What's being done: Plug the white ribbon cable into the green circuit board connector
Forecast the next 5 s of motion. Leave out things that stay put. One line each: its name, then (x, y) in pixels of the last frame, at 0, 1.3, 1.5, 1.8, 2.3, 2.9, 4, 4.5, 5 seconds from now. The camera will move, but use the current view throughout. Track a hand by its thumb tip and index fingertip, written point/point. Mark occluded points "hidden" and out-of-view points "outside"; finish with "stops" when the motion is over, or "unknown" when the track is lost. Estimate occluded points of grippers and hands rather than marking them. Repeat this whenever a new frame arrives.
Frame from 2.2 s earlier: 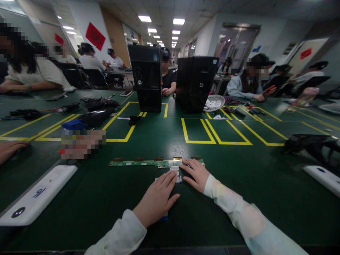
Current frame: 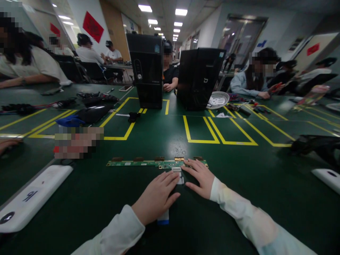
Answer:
white ribbon cable: (165, 198) (164, 200) (165, 201) (164, 189) (164, 191) (195, 200) (258, 178) (256, 174) (254, 169)
long green circuit board: (158, 164) (156, 168) (156, 168) (156, 167) (157, 168) (192, 180) (281, 182) (287, 178) (292, 174)
left hand: (180, 196)/(182, 177) (179, 191)/(183, 176) (172, 191)/(177, 175) (137, 192)/(140, 174) (123, 190)/(124, 174) stops
right hand: (186, 184)/(181, 168) (184, 182)/(181, 166) (185, 180)/(181, 166) (185, 179)/(180, 166) (181, 188)/(174, 173) (213, 199)/(204, 183) (278, 196)/(268, 193) unknown

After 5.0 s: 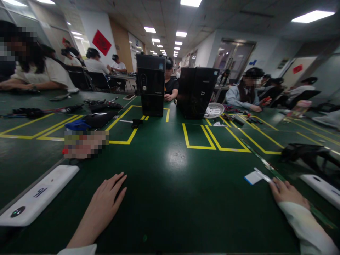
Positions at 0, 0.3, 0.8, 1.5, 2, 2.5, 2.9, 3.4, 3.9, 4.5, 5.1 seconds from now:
white ribbon cable: (249, 175) (248, 172) (205, 161) (149, 197) (146, 202) stops
long green circuit board: (276, 174) (276, 174) (276, 174) (276, 174) (276, 174) (276, 174) (278, 175) (277, 178) (255, 177) (246, 177) (182, 158)

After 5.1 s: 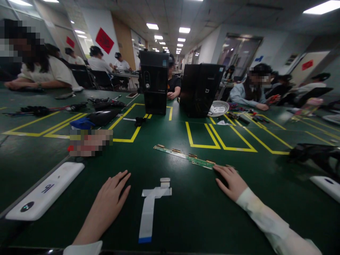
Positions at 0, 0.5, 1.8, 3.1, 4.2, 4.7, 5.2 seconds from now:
white ribbon cable: (149, 201) (149, 201) (158, 198) (163, 189) stops
long green circuit board: (186, 157) (162, 164) stops
left hand: (129, 187)/(130, 174) (129, 188)/(130, 174) (173, 203)/(178, 186) (179, 196)/(181, 180) (186, 202)/(180, 179) (184, 199)/(180, 179) (185, 197)/(181, 177)
right hand: (217, 178)/(213, 167) (190, 179)/(184, 168) (187, 182)/(181, 171) stops

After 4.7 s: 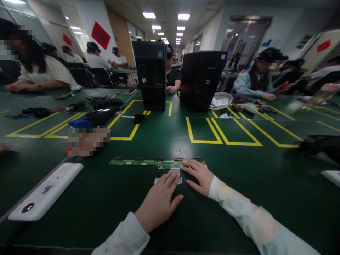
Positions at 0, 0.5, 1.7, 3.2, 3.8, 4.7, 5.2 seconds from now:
white ribbon cable: (162, 186) (162, 185) (164, 189) hidden (270, 168) (164, 174) (144, 198)
long green circuit board: (158, 164) (158, 164) (153, 167) hidden (293, 169) (297, 173) (297, 173)
left hand: (183, 197)/(180, 176) (184, 195)/(181, 175) (119, 185)/(117, 173) stops
right hand: (187, 181)/(181, 168) (187, 180)/(181, 168) (177, 187)/(171, 172) unknown

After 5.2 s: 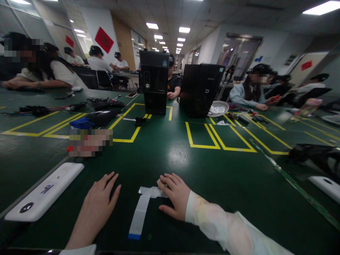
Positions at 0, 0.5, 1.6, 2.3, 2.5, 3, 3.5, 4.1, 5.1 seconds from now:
white ribbon cable: (144, 200) (142, 205) (142, 205) (142, 205) (142, 205) (142, 205) (142, 205) (146, 201) (166, 190)
long green circuit board: (286, 176) (286, 176) (285, 179) (246, 174) (223, 168) (170, 167) (166, 168) stops
left hand: (120, 187)/(117, 175) (119, 187)/(117, 175) (119, 187)/(116, 175) (119, 187)/(116, 175) (120, 187)/(116, 175) (120, 187)/(117, 175) (119, 187)/(117, 175) (156, 207)/(164, 190) (190, 206)/(184, 182)
right hand: (159, 210)/(157, 182) (168, 201)/(164, 174) (260, 171)/(268, 170) (245, 189)/(240, 177) (223, 185)/(217, 174) (172, 192)/(169, 173) (181, 187)/(175, 172) (190, 184)/(185, 171) (189, 184)/(184, 171)

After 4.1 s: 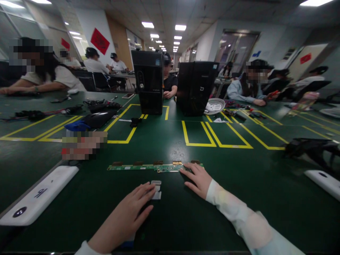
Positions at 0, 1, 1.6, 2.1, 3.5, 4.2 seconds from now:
white ribbon cable: (141, 201) (161, 189) (161, 190) (161, 188) (159, 191) (160, 193)
left hand: (150, 206)/(158, 189) (184, 204)/(178, 181) (184, 202)/(177, 180) (183, 198)/(178, 178) (188, 192)/(176, 176) (117, 189)/(111, 177)

